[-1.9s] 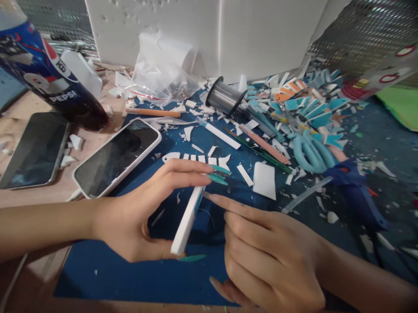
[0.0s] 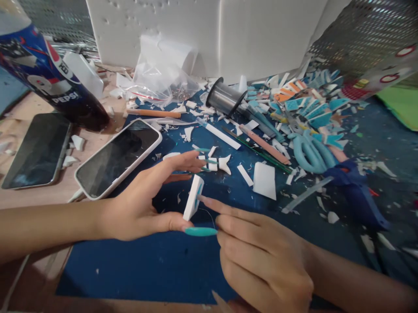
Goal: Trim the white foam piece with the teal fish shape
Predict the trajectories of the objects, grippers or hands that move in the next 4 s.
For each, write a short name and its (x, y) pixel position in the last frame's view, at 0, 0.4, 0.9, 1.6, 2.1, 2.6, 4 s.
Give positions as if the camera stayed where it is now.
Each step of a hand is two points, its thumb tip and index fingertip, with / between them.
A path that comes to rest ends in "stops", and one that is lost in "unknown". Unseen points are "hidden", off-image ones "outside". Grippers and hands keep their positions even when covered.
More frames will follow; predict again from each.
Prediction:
white foam piece with teal fish shape: (193, 198) (194, 203) (198, 186) (192, 201) (192, 219) (210, 196) (204, 190)
left hand: (190, 237)/(203, 154) (192, 230)/(212, 179) (187, 210)/(207, 199) (186, 237)/(208, 174) (183, 215)/(216, 171) (186, 213)/(199, 173) (194, 203)/(207, 169)
right hand: (232, 294)/(231, 276) (278, 266)/(253, 289) (267, 182)/(294, 226) unknown

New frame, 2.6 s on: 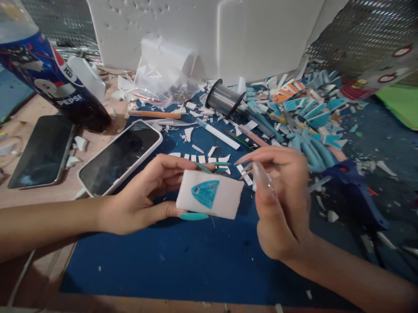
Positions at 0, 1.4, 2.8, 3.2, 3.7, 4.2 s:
white foam piece with teal fish shape: (210, 194) (204, 188) (195, 181) (192, 178) (202, 195) (203, 201)
left hand: (186, 211)/(198, 171) (194, 202)/(207, 168) (176, 190)/(185, 168) (175, 187)/(184, 163) (193, 219)/(194, 177) (196, 224)/(199, 182)
right hand: (259, 177)/(247, 159) (225, 175)/(229, 197) (239, 190)/(244, 202) (242, 189)/(248, 201) (252, 186)/(258, 202) (220, 185)/(229, 202)

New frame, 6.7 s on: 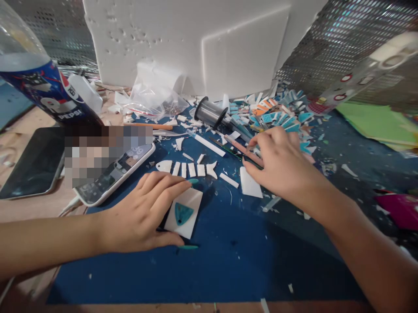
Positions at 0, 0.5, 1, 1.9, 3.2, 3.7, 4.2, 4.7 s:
white foam piece with teal fish shape: (184, 212) (184, 208) (189, 216) (186, 207) (180, 217) (166, 226) (169, 197) (169, 197)
plain white foam rectangle: (250, 183) (250, 183) (250, 183) (247, 186) hidden (208, 228) (208, 198) (208, 198)
left hand: (185, 241)/(190, 186) (186, 243)/(187, 182) (182, 242)/(197, 197) (175, 227)/(194, 199) (176, 237)/(195, 194) (170, 237)/(189, 200) (173, 289)/(209, 254) (175, 281)/(205, 234)
right hand: (246, 159)/(251, 148) (244, 158)/(250, 153) (245, 157)/(247, 153) (252, 183)/(255, 173) unknown

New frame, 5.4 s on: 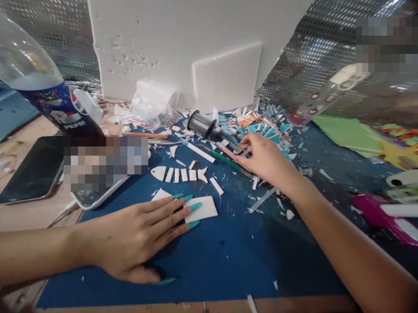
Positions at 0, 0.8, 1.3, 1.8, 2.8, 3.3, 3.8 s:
white craft knife with blue end: (199, 150) (199, 150) (199, 150) (198, 146) (151, 275) (218, 244) (284, 215)
left hand: (163, 280)/(190, 226) (162, 268)/(195, 222) (165, 265)/(198, 223) (157, 270)/(186, 246) (138, 290)/(157, 252) (143, 294)/(148, 261) (160, 303)/(161, 263)
right hand: (236, 154)/(239, 147) (255, 138)/(257, 143) (226, 153)/(222, 145) (210, 156)/(203, 156) unknown

